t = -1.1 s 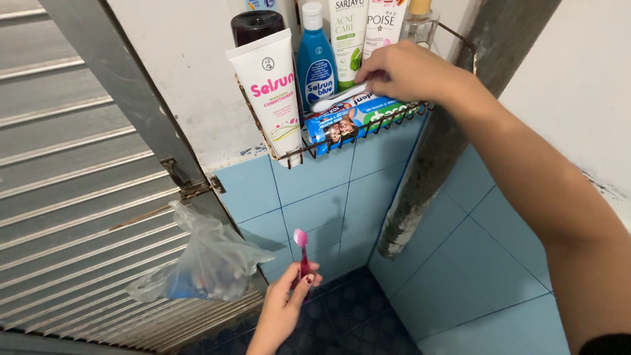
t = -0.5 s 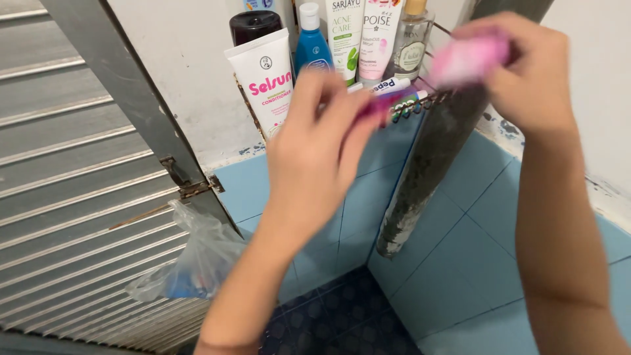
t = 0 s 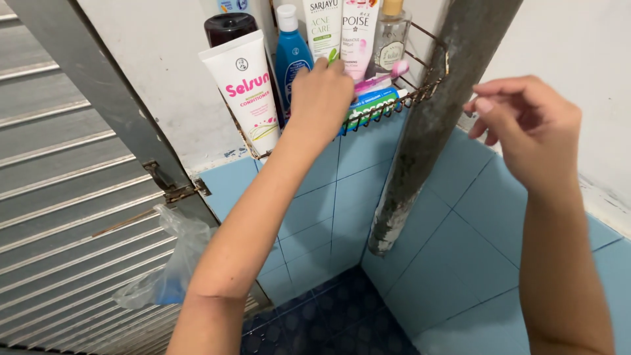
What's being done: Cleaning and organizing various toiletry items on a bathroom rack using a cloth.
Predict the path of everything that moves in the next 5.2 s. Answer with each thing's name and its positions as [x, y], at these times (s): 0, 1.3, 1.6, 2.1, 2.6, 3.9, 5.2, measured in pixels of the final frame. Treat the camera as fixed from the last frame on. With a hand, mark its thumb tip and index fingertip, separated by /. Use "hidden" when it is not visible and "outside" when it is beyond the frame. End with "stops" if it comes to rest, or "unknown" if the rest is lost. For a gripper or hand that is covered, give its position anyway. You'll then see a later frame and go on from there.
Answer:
pink toothbrush: [367, 84] [365, 87] [342, 100] hidden hidden hidden hidden
left hand: [349, 95]/[340, 89] [359, 96]/[352, 89] [366, 172]/[381, 155] outside outside unknown
right hand: [483, 100]/[481, 96] [466, 165]/[462, 152] [452, 226]/[449, 215] outside outside unknown

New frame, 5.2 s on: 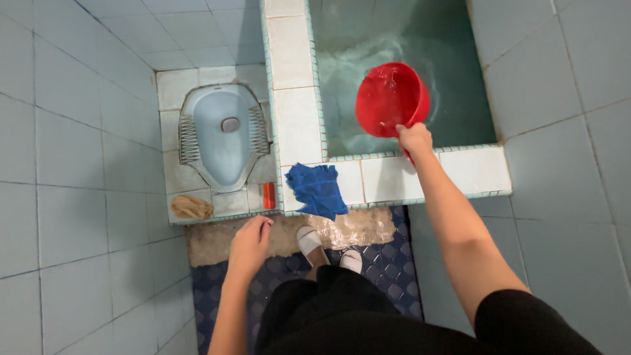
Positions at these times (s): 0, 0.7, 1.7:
red plastic water dipper: [392, 103] [437, 162] [423, 201]
blue cloth: [317, 189] [316, 190] [287, 285]
left hand: [267, 224]/[268, 222] [343, 214]/[333, 194] [296, 294]/[281, 283]
right hand: [399, 125]/[410, 132] [436, 196]/[434, 204] [420, 229]/[417, 238]

